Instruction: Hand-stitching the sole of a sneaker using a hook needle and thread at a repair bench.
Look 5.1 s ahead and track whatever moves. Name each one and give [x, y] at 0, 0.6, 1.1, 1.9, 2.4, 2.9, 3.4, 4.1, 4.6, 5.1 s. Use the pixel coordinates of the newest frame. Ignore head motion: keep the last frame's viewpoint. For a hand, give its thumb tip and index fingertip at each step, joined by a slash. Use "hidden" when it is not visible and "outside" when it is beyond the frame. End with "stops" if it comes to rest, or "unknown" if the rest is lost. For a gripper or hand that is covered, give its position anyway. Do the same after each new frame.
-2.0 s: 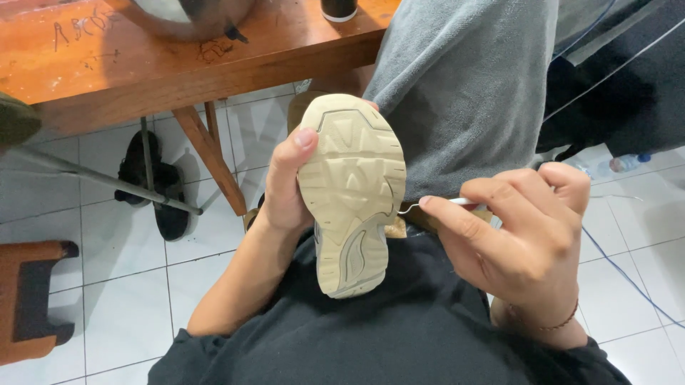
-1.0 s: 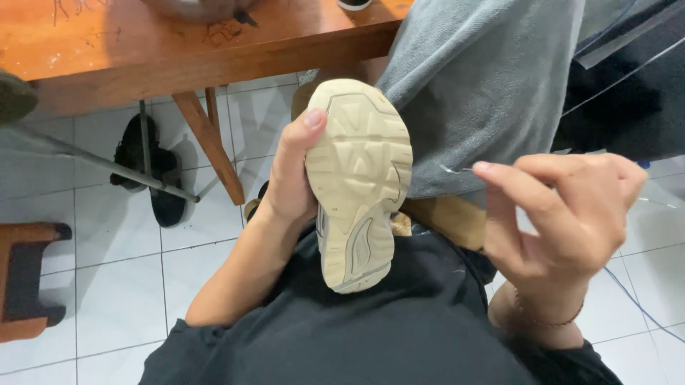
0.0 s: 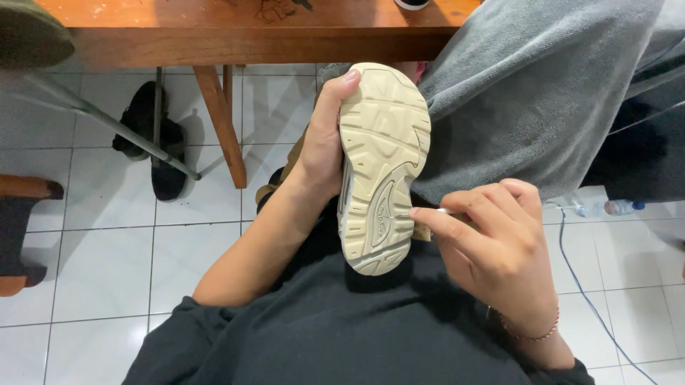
beige-soled sneaker: [382, 167] [383, 168] [386, 171] [388, 170] [387, 168] [387, 168] [389, 169] [390, 168] [393, 169] [402, 175]
thin metal hook needle: [444, 211] [452, 206] [454, 212] [464, 222] [440, 237] [440, 235] [415, 244] [414, 243] [421, 247] [460, 221]
left hand: [353, 70]/[405, 92] [355, 73]/[403, 99] [360, 75]/[409, 103] [363, 77]/[412, 104] [359, 72]/[411, 100] [360, 74]/[409, 102] [363, 78]/[413, 105] [366, 75]/[414, 105] [368, 81]/[418, 108] [380, 91]/[430, 119]
right hand: [433, 210]/[415, 216] [447, 202]/[424, 211] [446, 210]/[425, 216] [453, 215]/[433, 225] [429, 239]/[413, 247] [429, 237]/[412, 246] [411, 245]/[392, 253] [408, 244]/[394, 252] [414, 251]/[400, 256] [446, 217]/[430, 225]

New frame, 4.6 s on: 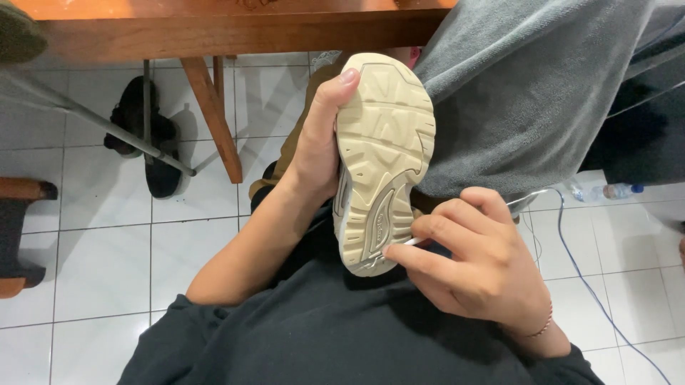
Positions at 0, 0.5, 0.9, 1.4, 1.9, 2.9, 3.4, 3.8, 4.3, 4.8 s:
beige-soled sneaker: [382, 163] [391, 168] [400, 173] stops
thin metal hook needle: [413, 242] [453, 213] [447, 205] [441, 209] [441, 208] [441, 206] [441, 204] [461, 204] [445, 204] [442, 204]
left hand: [352, 71]/[407, 98] [365, 81]/[418, 109] [381, 96]/[419, 105] [385, 100]/[419, 110] stops
right hand: [406, 246]/[392, 251] [438, 210]/[422, 219] [436, 206]/[417, 204] [437, 208]/[409, 210] [436, 206]/[409, 208] [435, 205]/[407, 208] [440, 200]/[407, 206] [459, 198]/[427, 205] [439, 203]/[413, 204] [436, 201]/[408, 207]

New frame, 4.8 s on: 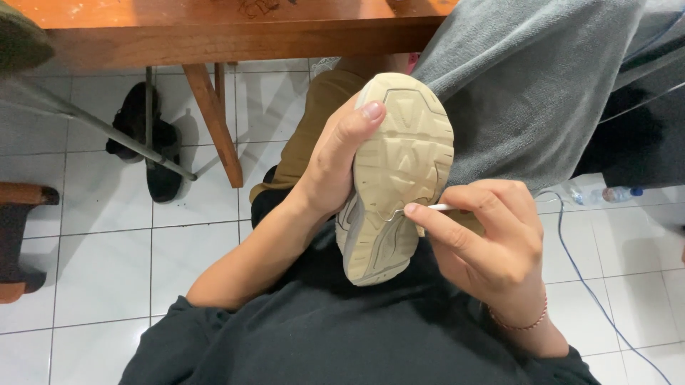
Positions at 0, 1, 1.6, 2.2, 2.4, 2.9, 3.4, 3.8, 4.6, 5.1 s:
beige-soled sneaker: [396, 178] [399, 177] [399, 178] [400, 179] [400, 179] [409, 184] [411, 183] [409, 183] [404, 188] [410, 194]
thin metal hook needle: [440, 206] [442, 207] [443, 206] [441, 209] [441, 210] [451, 202] [456, 202] [453, 203] [461, 186] [473, 186]
left hand: [380, 102]/[414, 114] [381, 102]/[417, 116] [383, 105]/[419, 112] [386, 109]/[418, 115] [385, 112]/[420, 113] [404, 121]/[429, 113] [407, 120]/[433, 113] [407, 120]/[434, 112] [363, 93]/[440, 107] [374, 117]/[447, 109]
right hand: [434, 204]/[407, 209] [434, 202]/[409, 209] [441, 203]/[412, 206] [440, 203]/[409, 208] [437, 206]/[410, 208] [452, 195]/[420, 199] [449, 193]/[422, 198] [448, 190]/[421, 196] [456, 191]/[460, 176] [483, 187]/[481, 178]

